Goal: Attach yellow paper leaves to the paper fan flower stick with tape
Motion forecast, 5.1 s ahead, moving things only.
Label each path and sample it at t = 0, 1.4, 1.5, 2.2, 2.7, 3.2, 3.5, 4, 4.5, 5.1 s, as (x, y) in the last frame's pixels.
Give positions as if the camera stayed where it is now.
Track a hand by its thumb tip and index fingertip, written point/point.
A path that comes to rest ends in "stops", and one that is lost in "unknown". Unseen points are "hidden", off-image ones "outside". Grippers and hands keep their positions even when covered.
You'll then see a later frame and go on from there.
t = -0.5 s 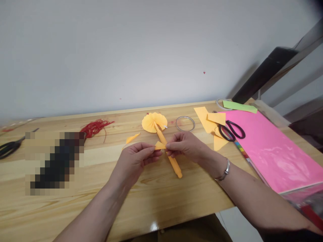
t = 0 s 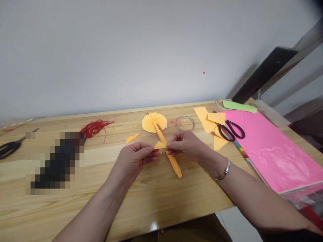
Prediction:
left hand: (155, 147)/(154, 148) (162, 151)/(154, 141) (162, 152)/(154, 141) (162, 152)/(154, 140) (162, 152)/(154, 140) (157, 148)/(150, 138) (156, 147)/(150, 138) (162, 150)/(162, 149) (161, 151)/(160, 157) (158, 147)/(156, 146)
right hand: (165, 146)/(172, 147) (165, 152)/(169, 152) (165, 153)/(169, 153) (159, 147)/(165, 156) (163, 151)/(167, 155) (166, 143)/(173, 148) (167, 142)/(174, 146) (165, 148)/(170, 154) (164, 148)/(169, 153) (166, 148)/(165, 146)

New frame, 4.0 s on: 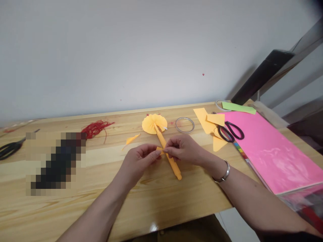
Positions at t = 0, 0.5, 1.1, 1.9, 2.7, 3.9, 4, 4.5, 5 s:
left hand: (162, 151)/(161, 150) (161, 152)/(160, 158) (158, 148)/(156, 147) (160, 150)/(152, 143) (160, 150)/(151, 143) (160, 150)/(151, 142) (160, 150)/(152, 142) (157, 150)/(156, 145) (156, 151)/(157, 148)
right hand: (165, 149)/(170, 155) (164, 149)/(169, 154) (166, 148)/(165, 147) (164, 149)/(162, 146) (164, 148)/(161, 147) (163, 148)/(160, 148) (163, 148)/(160, 148) (165, 146)/(163, 146) (165, 145)/(163, 147)

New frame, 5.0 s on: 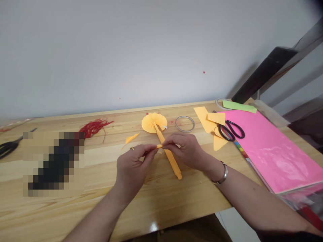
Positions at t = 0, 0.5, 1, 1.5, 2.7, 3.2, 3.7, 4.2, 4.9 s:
folded yellow paper leaf: (159, 147) (159, 147) (160, 147) (160, 148) (158, 143) (161, 148) (159, 138) (163, 147) (161, 144)
left hand: (155, 150)/(156, 147) (156, 150)/(157, 147) (155, 151)/(157, 149) (155, 151)/(157, 149) (146, 144)/(150, 142) (155, 150)/(159, 149) (153, 146)/(156, 147) (162, 150)/(164, 151) (164, 152)/(163, 152)
right hand: (165, 144)/(163, 147) (164, 146)/(162, 148) (164, 146)/(161, 146) (165, 146)/(163, 148) (170, 141)/(168, 145) (166, 145)/(164, 149) (166, 137)/(166, 142) (163, 144)/(161, 145) (161, 147)/(165, 149)

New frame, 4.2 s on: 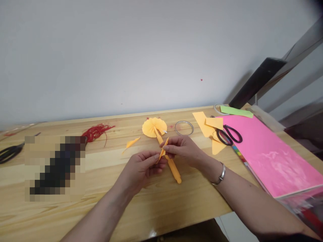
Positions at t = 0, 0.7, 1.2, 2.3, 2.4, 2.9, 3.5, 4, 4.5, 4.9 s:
left hand: (162, 154)/(165, 155) (164, 156)/(163, 156) (160, 153)/(161, 153) (164, 157)/(165, 159) (164, 157)/(165, 159) (161, 153)/(163, 157) (161, 153)/(161, 158) (161, 155)/(161, 159) (154, 151)/(154, 155) (161, 157)/(159, 161)
right hand: (163, 148)/(162, 150) (161, 151)/(165, 153) (165, 149)/(167, 152) (163, 146)/(168, 153) (163, 143)/(169, 151) (166, 139)/(169, 147) (166, 140)/(171, 146) (166, 140)/(169, 147) (165, 145)/(165, 146) (165, 143)/(167, 148)

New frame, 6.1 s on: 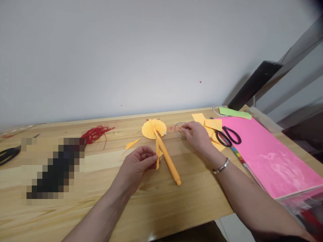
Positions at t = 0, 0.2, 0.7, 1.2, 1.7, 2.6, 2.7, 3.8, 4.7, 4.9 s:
folded yellow paper leaf: (158, 154) (156, 152) (151, 149) (149, 143) stops
thin tape roll: (183, 130) (183, 129) (173, 132) (163, 144) (163, 144) (164, 144) (164, 144) (169, 142) (172, 168) (172, 169)
left hand: (159, 156)/(154, 154) (158, 155)/(151, 155) (155, 151)/(154, 149) (153, 152)/(154, 147) (152, 152)/(153, 150) (150, 150)/(151, 145) (150, 151)/(152, 146) (152, 152)/(154, 149) (154, 152)/(153, 148) (154, 153)/(153, 148)
right hand: (183, 129)/(181, 130) (180, 135)/(181, 135) (172, 138)/(173, 141) (160, 154)/(162, 157) (160, 155)/(162, 157) (161, 154)/(163, 156) (161, 154)/(163, 156) (165, 148)/(164, 151) (159, 156)/(164, 161) (159, 155)/(164, 161)

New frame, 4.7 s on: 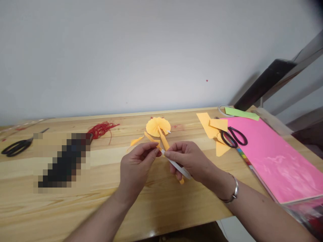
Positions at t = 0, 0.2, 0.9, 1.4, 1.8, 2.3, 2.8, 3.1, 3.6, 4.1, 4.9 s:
folded yellow paper leaf: (153, 140) (153, 140) (153, 141) (154, 141) (153, 141) (155, 141) (152, 148) (152, 154) (151, 159) (162, 174) (148, 141)
thin tape roll: (178, 166) (177, 167) (177, 167) (177, 167) (174, 168) (174, 170) hidden hidden hidden (176, 171) (194, 127)
left hand: (158, 149)/(157, 145) (159, 150)/(158, 146) (160, 152)/(159, 147) (162, 153)/(160, 148) (160, 151)/(155, 147) (161, 151)/(149, 133) (163, 152)/(162, 151) (161, 153)/(161, 153) (159, 155)/(160, 153) (159, 162)/(170, 159) (154, 147)/(157, 149)
right hand: (164, 153)/(169, 159) (164, 152)/(168, 159) (163, 151)/(168, 158) (162, 152)/(169, 158) (161, 154)/(165, 156) (163, 155)/(165, 156) (167, 156)/(165, 156) (167, 155)/(165, 155) (167, 154)/(164, 155) (166, 154)/(165, 158) (192, 137)/(185, 133)

